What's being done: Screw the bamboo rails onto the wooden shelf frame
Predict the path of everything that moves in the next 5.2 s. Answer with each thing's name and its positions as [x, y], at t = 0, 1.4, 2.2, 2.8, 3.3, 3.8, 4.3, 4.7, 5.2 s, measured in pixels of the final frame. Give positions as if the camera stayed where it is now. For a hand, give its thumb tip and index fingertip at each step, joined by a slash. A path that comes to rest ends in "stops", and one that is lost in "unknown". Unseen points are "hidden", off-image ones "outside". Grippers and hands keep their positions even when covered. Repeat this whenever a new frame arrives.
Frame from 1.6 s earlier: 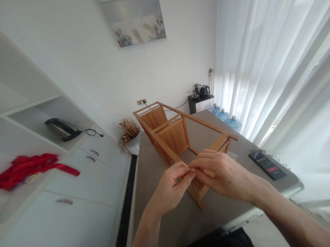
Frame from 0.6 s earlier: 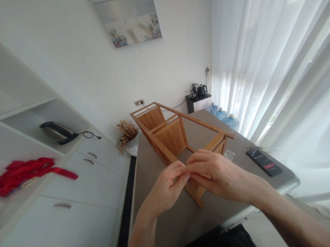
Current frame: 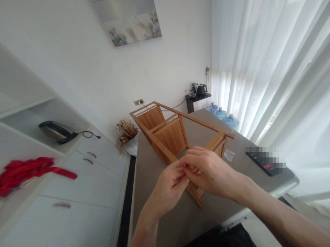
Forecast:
left hand: [190, 174]/[195, 180] [190, 176]/[195, 181] [192, 172]/[198, 175] [190, 172]/[198, 171] [191, 173]/[198, 174] [191, 173]/[195, 175] [191, 174]/[195, 179] [188, 173]/[196, 179] [183, 176]/[191, 177]
right hand: [186, 168]/[183, 172] [188, 181]/[185, 182] [254, 160]/[248, 156] [263, 164]/[260, 164] [213, 170]/[199, 161] [186, 172]/[179, 170] [187, 172]/[188, 173] [188, 173]/[193, 177] [185, 176]/[192, 176]

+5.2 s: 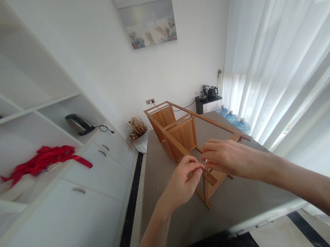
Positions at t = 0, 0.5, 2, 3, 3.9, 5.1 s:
left hand: [201, 169]/[209, 171] [208, 186]/[213, 170] [207, 185]/[210, 172] [205, 174]/[209, 173] [207, 172]/[206, 181] [207, 171]/[215, 173]
right hand: [206, 167]/[212, 169] [205, 168]/[215, 170] [211, 167]/[216, 173] [209, 168]/[213, 175] [213, 167]/[219, 172] [209, 164]/[201, 167]

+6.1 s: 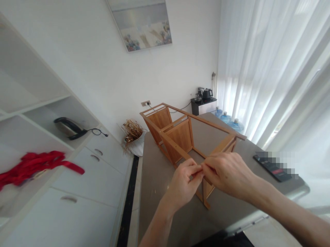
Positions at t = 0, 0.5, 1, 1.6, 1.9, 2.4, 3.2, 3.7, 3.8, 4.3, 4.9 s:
left hand: [204, 172]/[205, 181] [205, 173]/[209, 177] [202, 172]/[206, 174] [208, 170]/[205, 175] [207, 170]/[206, 174] [203, 171]/[205, 176] [203, 173]/[207, 167] [204, 169]/[210, 159] [204, 170]/[210, 160] [205, 171]/[205, 158] [206, 169]/[207, 160]
right hand: [206, 165]/[214, 176] [207, 166]/[204, 174] [206, 168]/[200, 172] [204, 164]/[205, 173] [204, 164]/[205, 172] [203, 164]/[205, 173] [204, 168]/[205, 175] [202, 165]/[210, 178] [202, 166]/[210, 179] [202, 166]/[214, 178] [207, 167]/[216, 178]

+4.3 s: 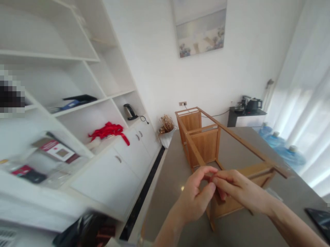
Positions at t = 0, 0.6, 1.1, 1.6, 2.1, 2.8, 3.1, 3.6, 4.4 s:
left hand: [214, 185]/[218, 173] [215, 183]/[220, 175] [214, 181]/[219, 174] [214, 180]/[218, 173] [213, 181]/[217, 175] [214, 181]/[219, 176] [214, 181]/[217, 176] [209, 182]/[209, 176] [228, 203]/[226, 184]
right hand: [211, 178]/[221, 196] [216, 181]/[224, 197] [214, 178]/[224, 194] [214, 179]/[219, 194] [213, 182]/[218, 196] [215, 181]/[219, 196] [215, 180]/[220, 195] [217, 188]/[223, 200] [213, 186]/[218, 199]

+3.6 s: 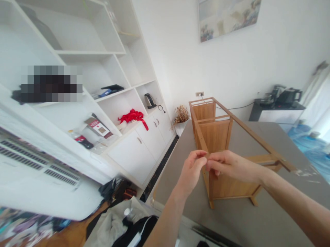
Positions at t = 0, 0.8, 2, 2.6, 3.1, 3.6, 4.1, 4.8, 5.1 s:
left hand: [204, 159]/[206, 156] [219, 179]/[221, 165] [217, 177]/[221, 168] [217, 174]/[219, 166] [216, 176]/[218, 167] [199, 159]/[205, 157] [201, 157]/[206, 158] [209, 179]/[212, 176] [210, 179]/[213, 175]
right hand: [208, 164]/[212, 174] [206, 162]/[209, 173] [205, 160]/[211, 173] [203, 159]/[206, 168] [204, 160]/[206, 170] [203, 160]/[208, 175] [204, 162]/[207, 174] [205, 161]/[207, 170] [206, 161]/[209, 169]

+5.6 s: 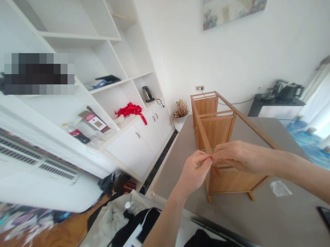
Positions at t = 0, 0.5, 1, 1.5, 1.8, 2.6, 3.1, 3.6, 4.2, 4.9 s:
small silver hex key: [212, 158] [211, 154] [214, 158] [217, 161] [217, 162] [219, 161] stops
left hand: [210, 160]/[218, 163] [217, 162]/[220, 166] [216, 163]/[219, 166] [216, 163]/[219, 168] [216, 164]/[219, 167] [218, 164]/[219, 156] [218, 162]/[223, 160] [219, 163]/[223, 159] [219, 164]/[219, 164] [219, 163]/[221, 173]

